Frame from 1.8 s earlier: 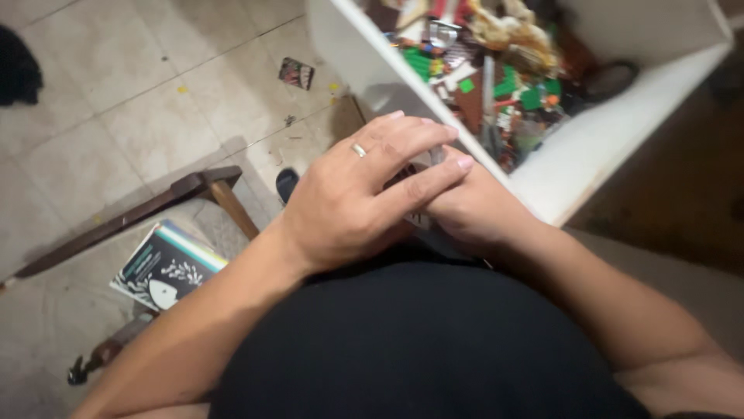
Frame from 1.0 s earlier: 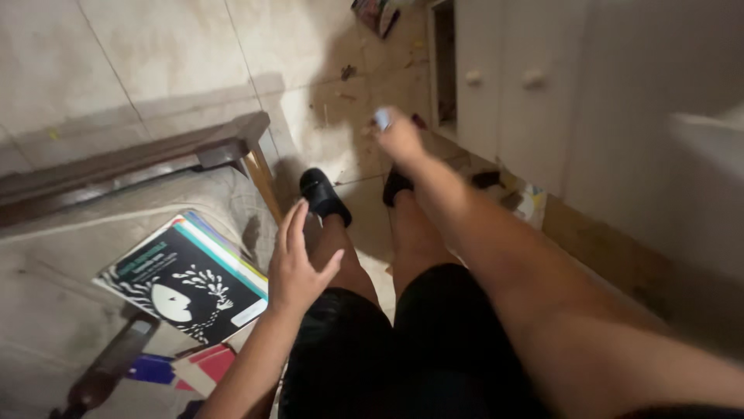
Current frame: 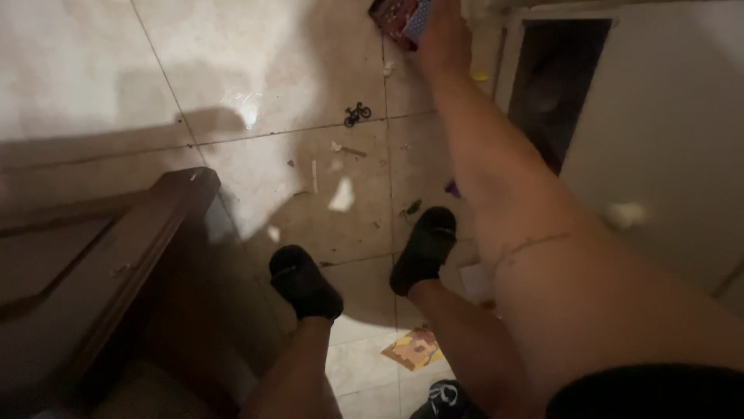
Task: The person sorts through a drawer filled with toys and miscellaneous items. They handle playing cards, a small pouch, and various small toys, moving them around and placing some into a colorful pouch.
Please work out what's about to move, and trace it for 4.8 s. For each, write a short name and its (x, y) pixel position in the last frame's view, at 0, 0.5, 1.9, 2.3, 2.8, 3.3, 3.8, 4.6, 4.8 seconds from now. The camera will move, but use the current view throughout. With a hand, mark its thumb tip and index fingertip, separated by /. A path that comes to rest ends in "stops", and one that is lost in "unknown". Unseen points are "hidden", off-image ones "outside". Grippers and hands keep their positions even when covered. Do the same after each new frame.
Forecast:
black poker card box: (395, 20) (363, 142) (348, 276) (359, 247) (365, 265) (364, 276) (369, 260) (347, 253) (348, 257)
thick deck of playing cards: (417, 21) (380, 163) (400, 215) (427, 226) (372, 222) hidden hidden hidden hidden
left hand: (303, 412)/(268, 380) (323, 381)/(299, 350) (340, 250)/(348, 263) (334, 239)/(352, 240) (350, 242)/(357, 236) (346, 244)/(365, 236) (356, 230)/(335, 189) (342, 218)/(337, 218) (355, 230)/(353, 208)
right hand: (413, 43)/outside (351, 174)/(389, 149) (389, 245)/(407, 199) (395, 239)/(419, 207) (385, 243)/(377, 211) (397, 240)/(374, 222) (391, 219)/(396, 194) (375, 225)/(363, 218) (379, 226)/(371, 214)

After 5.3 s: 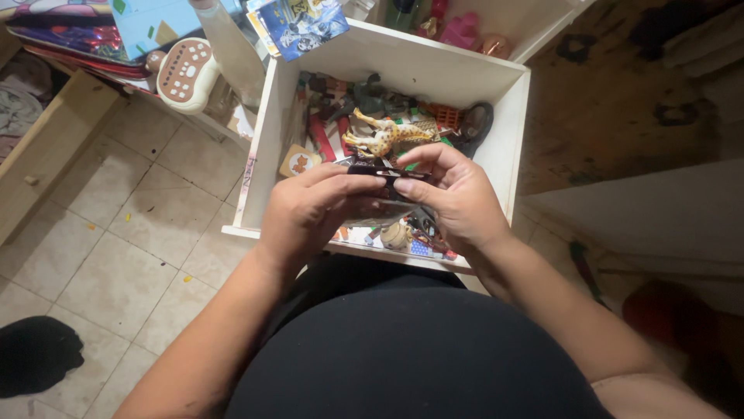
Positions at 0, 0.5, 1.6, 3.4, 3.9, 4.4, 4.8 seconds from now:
black poker card box: (378, 192) (118, 78) hidden outside outside hidden hidden
left hand: (375, 203)/(379, 177) (46, 67)/(49, 59) (159, 79)/(128, 64) (246, 128)/(225, 106) (246, 123)/(227, 108) (245, 127)/(230, 109) (251, 125)/(240, 115)
right hand: (402, 182)/(401, 154) (475, 150)/(453, 147) (361, 193)/(350, 169) unknown

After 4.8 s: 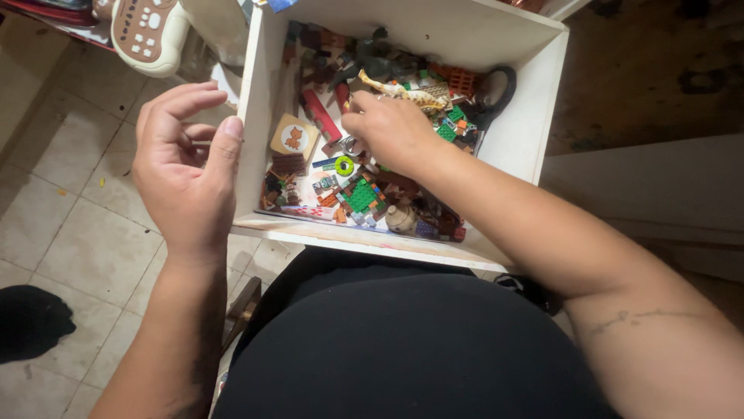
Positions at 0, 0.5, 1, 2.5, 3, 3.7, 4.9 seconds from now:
small bunch of blue-backed playing cards: (302, 213) (302, 213) (302, 213) (302, 213) (302, 213) (323, 206) (378, 147)
red-handled spring hand gripper: (331, 120) (325, 130) (281, 90) (267, 95) stops
left hand: (234, 120)/(221, 105) (231, 121)/(218, 107) (183, 114)/(184, 96) (202, 117)/(180, 91) (213, 119)/(193, 95) (237, 122)/(216, 102) (345, 149)/(310, 95)
right hand: (360, 142)/(358, 134) (354, 151)/(351, 142) (311, 82)/(312, 75) (360, 189)/(352, 154) (341, 199)/(338, 188) (331, 213)/(320, 202) (450, 168)/(448, 153)

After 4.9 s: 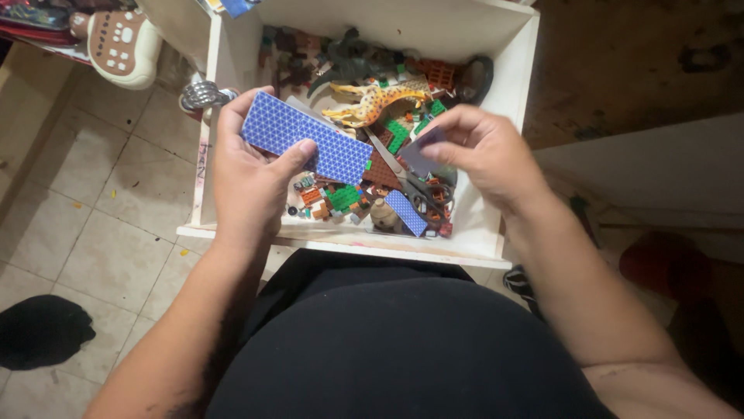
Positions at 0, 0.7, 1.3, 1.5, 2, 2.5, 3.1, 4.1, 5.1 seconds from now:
small bunch of blue-backed playing cards: (307, 140) (314, 141) (344, 133) (341, 136) (358, 157) (364, 145) (369, 156) hidden (421, 173)
left hand: (312, 144)/(271, 94) (332, 143)/(286, 88) (321, 139)/(308, 91) (327, 142)/(316, 105) (318, 158)/(327, 149) (312, 158)/(317, 123) (365, 207)/(377, 117) (298, 138)/(256, 90) (79, 25)/(47, 17)
right hand: (422, 152)/(419, 136) (390, 167)/(393, 163) (388, 134)/(390, 111) (374, 140)/(379, 121) (378, 149)/(357, 141) (386, 167)/(360, 133) (364, 186)/(338, 138) (407, 219)/(393, 194) (408, 178)/(389, 158)

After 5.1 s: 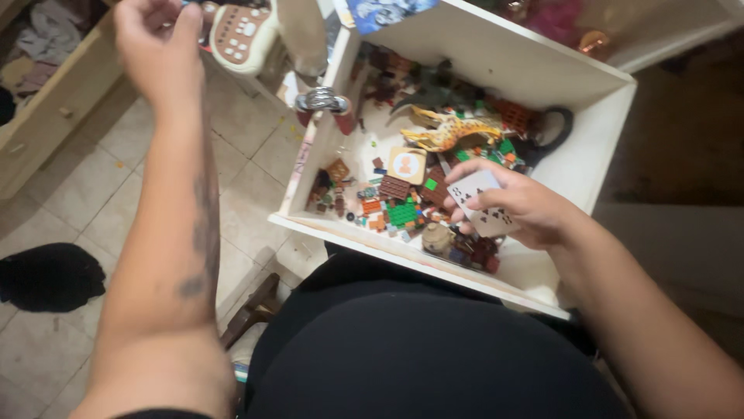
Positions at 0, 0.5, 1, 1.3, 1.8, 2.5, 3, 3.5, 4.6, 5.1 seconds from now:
black poker card box: hidden outside outside outside (397, 182) (447, 213) (450, 201) (442, 204) (429, 218) (436, 212)
small bunch of blue-backed playing cards: (484, 204) (501, 190) (495, 183) (500, 182) (467, 194) (511, 189) (547, 185) (536, 224) (443, 200) (446, 193)
right hand: (469, 205)/(452, 182) (486, 182)/(472, 165) (479, 171)/(467, 156) (483, 172)/(474, 155) (424, 226)/(437, 172) (441, 217)/(458, 191) (499, 203)/(502, 158) (508, 226)/(513, 199) (437, 212)/(445, 191) (455, 202)/(458, 187)

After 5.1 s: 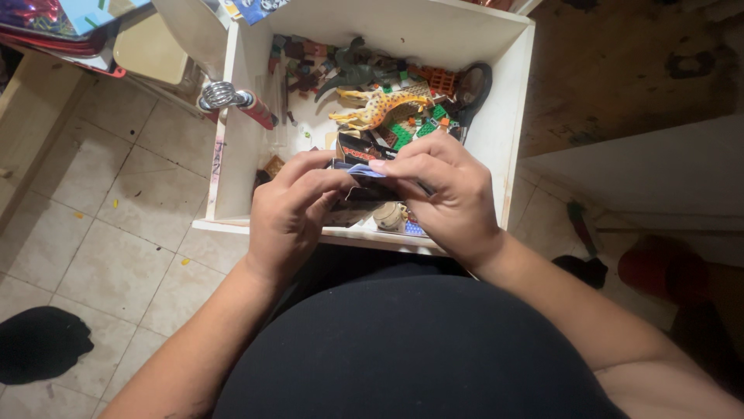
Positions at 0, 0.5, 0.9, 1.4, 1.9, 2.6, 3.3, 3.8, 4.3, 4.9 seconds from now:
black poker card box: (363, 192) (367, 196) (371, 197) (371, 198) (362, 191) (358, 188) (365, 187) (372, 192) (363, 199) (364, 170)
left hand: (340, 191)/(347, 179) (346, 186)/(323, 149) (353, 188)/(335, 151) (351, 187)/(343, 163) (336, 176)/(344, 147) (331, 172)/(327, 167) (345, 185)/(353, 158) (369, 209)/(363, 183) (356, 194)/(350, 181) (344, 178)/(342, 150)
right hand: (385, 180)/(379, 164) (397, 178)/(379, 150) (404, 175)/(381, 152) (412, 179)/(374, 156) (379, 182)/(378, 162) (376, 196)/(375, 169) (388, 174)/(373, 146) (387, 179)/(378, 180) (382, 196)/(370, 190) (387, 168)/(386, 141)

